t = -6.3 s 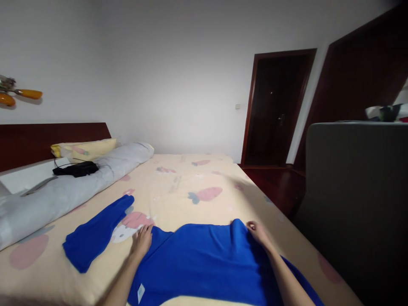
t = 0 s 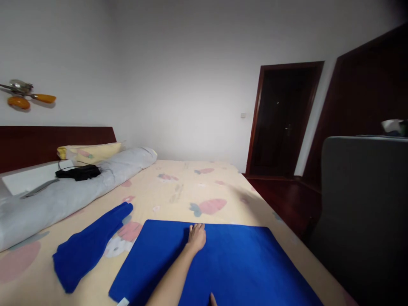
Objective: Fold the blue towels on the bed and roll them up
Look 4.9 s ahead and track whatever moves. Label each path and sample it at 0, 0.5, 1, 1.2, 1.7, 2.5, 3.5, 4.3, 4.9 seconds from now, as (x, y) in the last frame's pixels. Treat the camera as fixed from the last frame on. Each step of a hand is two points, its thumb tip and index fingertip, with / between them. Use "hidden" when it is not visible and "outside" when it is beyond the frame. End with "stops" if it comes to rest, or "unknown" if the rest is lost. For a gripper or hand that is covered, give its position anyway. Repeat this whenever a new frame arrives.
blue towel: (214, 262) (210, 259) (203, 244) (198, 248) (189, 236) (194, 237) (195, 194) (195, 264) (194, 257)
left hand: (204, 232)/(205, 226) (206, 225)/(206, 226) (192, 194)/(189, 198) (174, 186)/(174, 185) (153, 187)/(157, 187) (147, 197)/(144, 199) (162, 178)/(160, 179) outside (189, 304)/(192, 278)

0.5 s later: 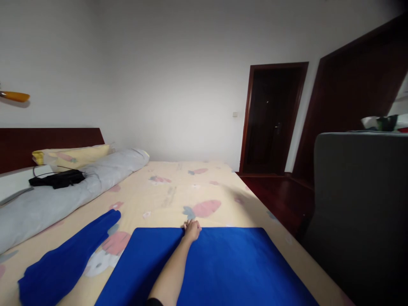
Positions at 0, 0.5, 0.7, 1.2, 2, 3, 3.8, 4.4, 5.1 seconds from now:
blue towel: (204, 265) (196, 252) (189, 259) (179, 248) (184, 248) (186, 197) (188, 272) (187, 266) (187, 266)
left hand: (200, 229)/(200, 229) (184, 197)/(180, 202) (163, 190)/(163, 188) (136, 193)/(142, 193) (128, 206)/(126, 208) (149, 181)/(147, 183) outside outside/(185, 290) (175, 305)/(177, 279)

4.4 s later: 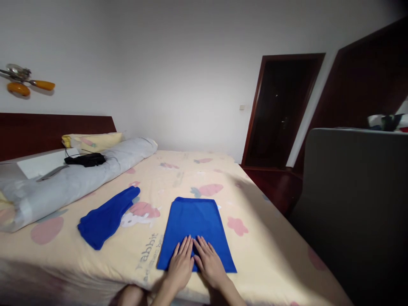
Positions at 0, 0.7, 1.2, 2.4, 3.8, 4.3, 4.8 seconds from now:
left hand: (192, 257)/(194, 241) (187, 248)/(188, 234) (181, 224)/(181, 215) (175, 207)/(175, 200) (190, 232)/(194, 219) (165, 252)/(170, 237) (158, 261)/(171, 256)
right hand: (194, 257)/(193, 241) (194, 253)/(192, 236) (206, 228)/(208, 218) (211, 207)/(212, 202) (198, 230)/(199, 219) (219, 251)/(220, 235) (227, 265)/(222, 259)

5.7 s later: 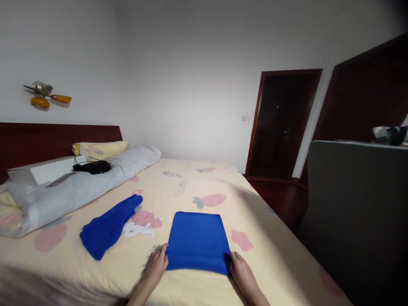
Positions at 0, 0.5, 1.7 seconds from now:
left hand: (162, 256)/(168, 245) (191, 277)/(195, 255) (163, 254)/(170, 242)
right hand: (236, 263)/(228, 260) (207, 281)/(203, 259) (232, 257)/(225, 249)

